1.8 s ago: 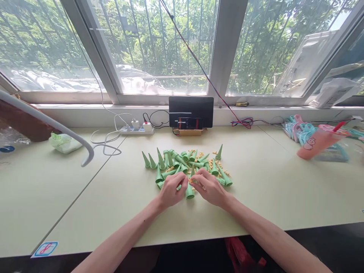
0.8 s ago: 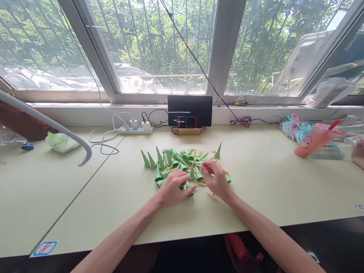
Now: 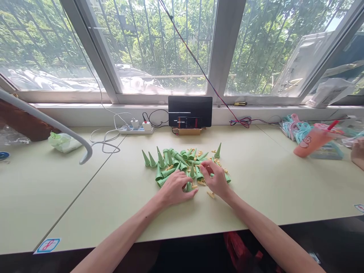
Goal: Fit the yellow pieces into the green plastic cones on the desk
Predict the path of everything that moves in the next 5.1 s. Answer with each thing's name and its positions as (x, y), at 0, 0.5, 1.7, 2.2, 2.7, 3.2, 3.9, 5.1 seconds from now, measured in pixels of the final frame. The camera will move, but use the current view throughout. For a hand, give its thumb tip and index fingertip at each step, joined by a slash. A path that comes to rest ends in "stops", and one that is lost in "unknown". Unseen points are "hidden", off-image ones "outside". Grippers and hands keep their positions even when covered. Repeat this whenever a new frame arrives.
green plastic cone: (189, 187) (188, 186) (184, 171) (183, 172) (184, 172) (185, 173) stops
small yellow plastic piece: (200, 166) (199, 166) (199, 166) (199, 166) (199, 166) (198, 167) (193, 171) (193, 172)
left hand: (196, 190)/(192, 187) (195, 189)/(191, 186) (187, 173)/(189, 164) (187, 173)/(190, 164) (187, 173)/(190, 165) (189, 176)/(192, 167) stops
right hand: (201, 167)/(201, 169) (202, 167)/(201, 168) (201, 167)/(200, 169) (201, 167)/(200, 169) (201, 168)/(199, 170) (200, 170)/(198, 172) (196, 173)/(194, 173) (195, 174)/(193, 173)

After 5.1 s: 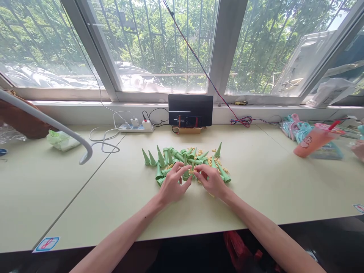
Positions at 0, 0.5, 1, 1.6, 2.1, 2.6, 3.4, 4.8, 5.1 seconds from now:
right hand: (195, 173)/(193, 173) (195, 174)/(193, 173) (194, 174)/(194, 176) (195, 173)/(199, 181) (195, 175)/(193, 175) (196, 174)/(198, 181) (195, 175)/(194, 176) (195, 175)/(193, 176) (195, 174)/(195, 178)

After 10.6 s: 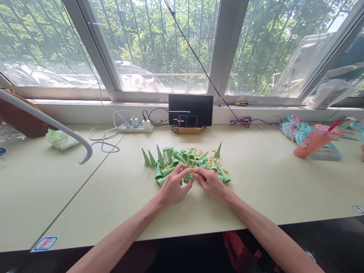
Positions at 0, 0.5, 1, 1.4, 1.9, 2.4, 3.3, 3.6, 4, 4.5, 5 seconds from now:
right hand: (196, 175)/(196, 179) (195, 175)/(196, 180) (195, 175)/(196, 179) (195, 175)/(199, 181) (196, 176)/(200, 182) (196, 175)/(203, 182) (195, 176)/(197, 181) (195, 176)/(202, 182) stops

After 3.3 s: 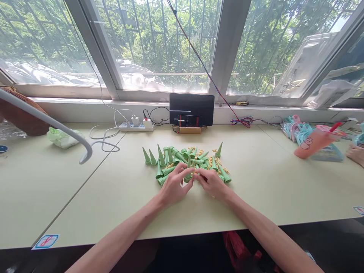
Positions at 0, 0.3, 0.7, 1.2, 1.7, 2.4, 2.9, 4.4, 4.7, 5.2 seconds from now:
left hand: (192, 178)/(196, 170) (192, 179)/(196, 171) (192, 179)/(196, 171) (192, 179)/(196, 171) (192, 179)/(196, 172) (192, 177)/(196, 170) (192, 177)/(195, 170) (191, 178)/(195, 171) (192, 177)/(194, 171) (193, 177)/(188, 158)

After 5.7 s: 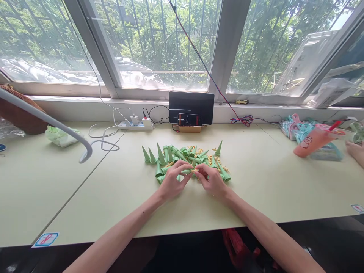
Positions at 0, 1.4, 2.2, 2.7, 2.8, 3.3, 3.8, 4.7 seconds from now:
left hand: (192, 173)/(195, 169) (192, 176)/(195, 175) (192, 176)/(195, 176) (192, 177)/(194, 178) (192, 177)/(194, 178) (191, 177)/(193, 177) (192, 177)/(193, 178) (192, 178)/(192, 180)
right hand: (196, 173)/(196, 173) (196, 175)/(195, 176) (195, 175)/(195, 177) (196, 176)/(196, 178) (195, 175)/(196, 179) (195, 175)/(196, 180) stops

